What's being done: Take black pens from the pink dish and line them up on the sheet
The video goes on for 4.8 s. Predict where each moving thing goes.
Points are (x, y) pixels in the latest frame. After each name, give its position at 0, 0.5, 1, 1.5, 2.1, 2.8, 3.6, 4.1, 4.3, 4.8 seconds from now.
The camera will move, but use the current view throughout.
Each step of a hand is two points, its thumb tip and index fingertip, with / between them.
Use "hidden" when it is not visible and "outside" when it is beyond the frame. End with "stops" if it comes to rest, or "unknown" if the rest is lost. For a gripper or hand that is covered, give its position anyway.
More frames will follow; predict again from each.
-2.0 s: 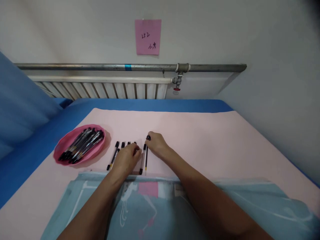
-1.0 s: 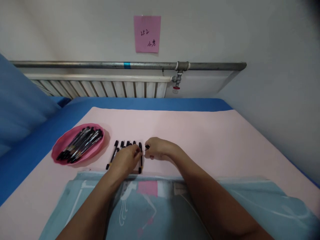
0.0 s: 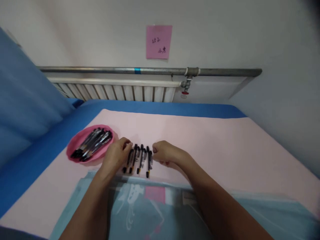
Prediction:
black pen with clear barrel: hidden hidden (129, 133) (149, 145) (151, 143) (144, 147) (146, 150) (144, 147) (143, 148) (143, 150)
left hand: (131, 142)/(131, 144) (105, 142)/(104, 141) (130, 134)/(133, 135) (150, 142)/(152, 142) (154, 143)/(155, 148) (148, 141)/(148, 150) (147, 142)/(149, 147) (147, 142)/(149, 147) (147, 143)/(148, 147) (147, 140)/(147, 146)
right hand: (158, 159)/(157, 158) (157, 155)/(157, 154) (151, 131)/(149, 135) (151, 133)/(147, 139) (155, 128)/(151, 134) (146, 133)/(149, 137) (149, 131)/(150, 135) (146, 132)/(149, 135) stops

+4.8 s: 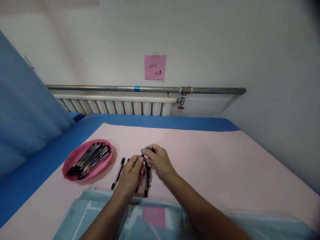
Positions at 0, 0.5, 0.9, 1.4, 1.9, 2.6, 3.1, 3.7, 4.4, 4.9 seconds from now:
black pen with clear barrel: (140, 167) (140, 168) (140, 169) (140, 170) (140, 170) (146, 179) (154, 176) (153, 179) stops
thin black ink refill: hidden hidden hidden hidden (145, 151) (174, 146) (163, 161) (158, 172) (153, 176) (153, 176)
clear and black pen cap: (153, 151) (153, 150) (153, 150) hidden hidden hidden (167, 145) (158, 154) (158, 169) (163, 168)
left hand: (144, 156)/(145, 162) (145, 157)/(145, 163) (145, 157)/(146, 162) (145, 157)/(146, 162) (145, 157)/(147, 163) (154, 166)/(153, 170) (159, 165)/(157, 170) (149, 167)/(150, 165) (142, 163)/(142, 164) (141, 164)/(142, 165)
right hand: (142, 149)/(146, 151) (143, 149)/(146, 152) (143, 149)/(146, 151) (143, 150)/(145, 151) (146, 148)/(147, 149) (175, 133)/(176, 134) (161, 146)/(160, 147) (156, 156)/(155, 156) (159, 178)/(159, 178) (157, 172)/(156, 170)

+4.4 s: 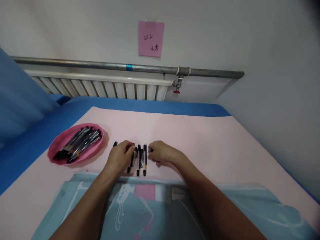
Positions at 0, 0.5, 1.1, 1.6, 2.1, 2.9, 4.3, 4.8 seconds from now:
left hand: (134, 145)/(135, 146) (133, 147)/(135, 148) (133, 147)/(134, 148) (97, 134)/(99, 132) (80, 140)/(76, 137) (87, 137)/(86, 139) (159, 146)/(157, 154) (156, 149)/(159, 151)
right hand: (151, 159)/(151, 159) (150, 154)/(149, 152) (150, 156)/(147, 153) (155, 148)/(150, 144) (154, 147)/(150, 147) (155, 148)/(150, 149) (159, 136)/(156, 138) (173, 127)/(172, 126)

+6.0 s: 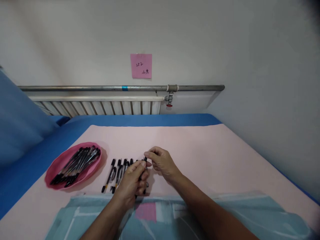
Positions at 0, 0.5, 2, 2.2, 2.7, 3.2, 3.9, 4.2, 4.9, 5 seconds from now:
black pen with clear barrel: (142, 171) (142, 171) (139, 175) (141, 176) (140, 174) (140, 174) (153, 171) (152, 178) stops
thin black ink refill: hidden hidden (149, 155) (151, 154) (149, 158) (148, 158) (161, 174) (160, 176) (156, 177) (156, 177)
left hand: (146, 160)/(149, 164) (147, 161)/(149, 165) (147, 163)/(148, 170) (147, 163)/(149, 170) (147, 163)/(148, 169) (147, 162)/(149, 168) (154, 163)/(156, 162) (145, 163)/(146, 161) (136, 161)/(136, 160) (135, 161)/(135, 160)
right hand: (146, 151)/(150, 155) (145, 153)/(147, 156) (151, 150)/(150, 151) (159, 142)/(159, 143) (147, 153)/(149, 155) (148, 153)/(150, 155) (156, 155)/(156, 158) (154, 160)/(154, 162) (151, 163)/(156, 167) (151, 168)/(157, 171)

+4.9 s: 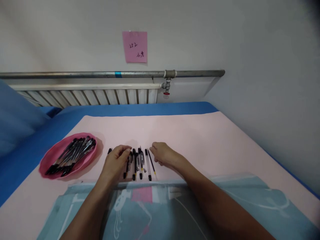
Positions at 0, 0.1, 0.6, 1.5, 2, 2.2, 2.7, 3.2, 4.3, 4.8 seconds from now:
clear and black pen cap: hidden hidden hidden (153, 154) (151, 162) (150, 162) (150, 162) (149, 160) stops
left hand: (131, 149)/(132, 149) (130, 149)/(131, 149) (130, 149)/(131, 149) (130, 152)/(132, 153) (129, 152)/(131, 153) (130, 152)/(131, 154) (129, 153)/(131, 154) (129, 153)/(131, 156) (130, 155)/(131, 159) (87, 142)/(89, 140)
right hand: (147, 150)/(153, 154) (147, 155)/(153, 158) (146, 159)/(148, 164) (154, 160)/(153, 161) (156, 164)/(151, 160) (154, 162)/(151, 158) (156, 166)/(154, 161) (157, 170)/(156, 166) (156, 175)/(152, 177) (158, 150)/(156, 150)

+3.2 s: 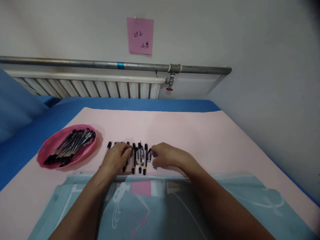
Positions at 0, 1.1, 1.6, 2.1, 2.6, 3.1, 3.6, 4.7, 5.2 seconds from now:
small metal pen tip: (155, 168) (155, 168) (155, 168) (155, 168) (153, 173) (148, 167) hidden hidden hidden
black pen with clear barrel: hidden hidden hidden hidden hidden hidden hidden (173, 153) (165, 153)
left hand: (129, 147)/(131, 150) (130, 149)/(131, 153) (86, 133)/(89, 132) (81, 138)/(78, 138) (82, 136)/(78, 140) (84, 136)/(77, 140) (79, 135)/(76, 139) (176, 153)/(176, 151) (169, 153)/(170, 160)
right hand: (156, 165)/(156, 161) (156, 170)/(152, 171) (159, 146)/(157, 145) (168, 134)/(167, 133) (158, 170)/(154, 171) (151, 168)/(147, 168) (151, 165)/(151, 169) unknown

